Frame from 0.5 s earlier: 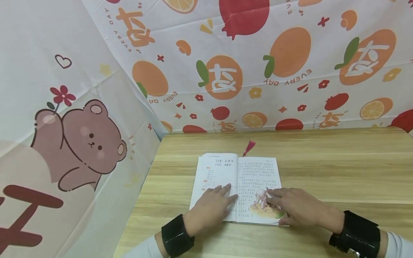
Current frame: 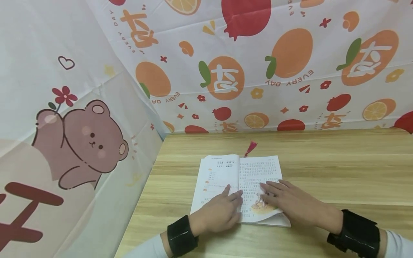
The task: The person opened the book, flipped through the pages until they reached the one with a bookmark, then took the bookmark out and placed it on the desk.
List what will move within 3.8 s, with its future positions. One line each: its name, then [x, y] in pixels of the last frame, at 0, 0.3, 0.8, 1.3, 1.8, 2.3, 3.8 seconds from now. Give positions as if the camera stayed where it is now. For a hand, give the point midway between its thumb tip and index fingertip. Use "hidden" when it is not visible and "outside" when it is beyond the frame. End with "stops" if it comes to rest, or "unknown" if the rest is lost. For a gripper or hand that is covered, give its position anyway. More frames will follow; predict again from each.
left hand: [232, 208] [235, 203] [223, 196] [225, 202] [225, 203] [225, 204] [229, 201]
right hand: [259, 202] [248, 191] [260, 211] [262, 215] [263, 214] [263, 213] [259, 206]

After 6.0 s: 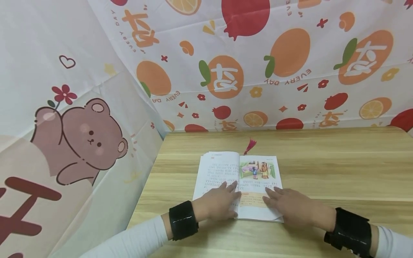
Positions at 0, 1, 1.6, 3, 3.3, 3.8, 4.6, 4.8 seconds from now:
left hand: [229, 206] [229, 195] [226, 204] [233, 204] [233, 183] [233, 205] stops
right hand: [262, 209] [256, 207] [258, 210] [252, 190] [239, 184] [251, 204] [254, 208] [247, 207]

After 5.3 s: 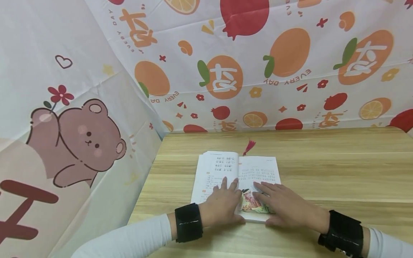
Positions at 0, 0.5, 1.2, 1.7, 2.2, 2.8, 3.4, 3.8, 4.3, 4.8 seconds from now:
left hand: [232, 209] [237, 195] [225, 201] [226, 206] [227, 206] [227, 206] [241, 200] [242, 188] [227, 204] [227, 204]
right hand: [247, 210] [253, 194] [258, 208] [258, 209] [258, 210] [263, 213] [257, 194] [252, 194] [261, 217] [263, 216]

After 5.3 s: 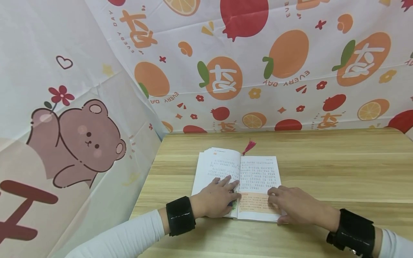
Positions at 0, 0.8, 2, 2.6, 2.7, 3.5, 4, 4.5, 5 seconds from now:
left hand: [226, 203] [227, 204] [225, 199] [225, 202] [225, 202] [225, 203] [231, 210] [238, 192] [227, 204]
right hand: [263, 217] [266, 211] [261, 212] [262, 213] [262, 213] [264, 216] [262, 204] [259, 192] [264, 216]

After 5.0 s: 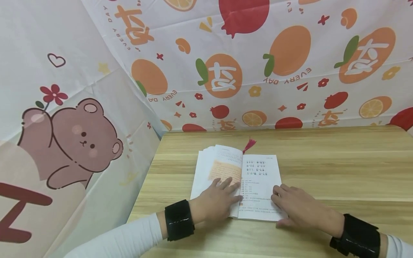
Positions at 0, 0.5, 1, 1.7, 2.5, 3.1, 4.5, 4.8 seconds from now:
left hand: [226, 204] [227, 208] [227, 208] [228, 208] [241, 192] [225, 201] [225, 203] [230, 204]
right hand: [264, 215] [268, 219] [269, 216] [266, 208] [256, 200] [265, 219] [268, 221] [266, 213]

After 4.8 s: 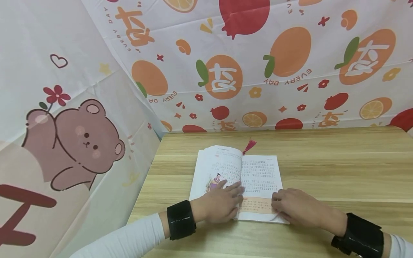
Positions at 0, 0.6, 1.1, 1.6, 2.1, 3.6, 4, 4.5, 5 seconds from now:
left hand: [231, 205] [237, 188] [241, 202] [231, 208] [229, 204] [231, 212] [235, 211] stops
right hand: [267, 214] [246, 194] [268, 194] [243, 217] [258, 213] [257, 213] [258, 212] [258, 212] [252, 210]

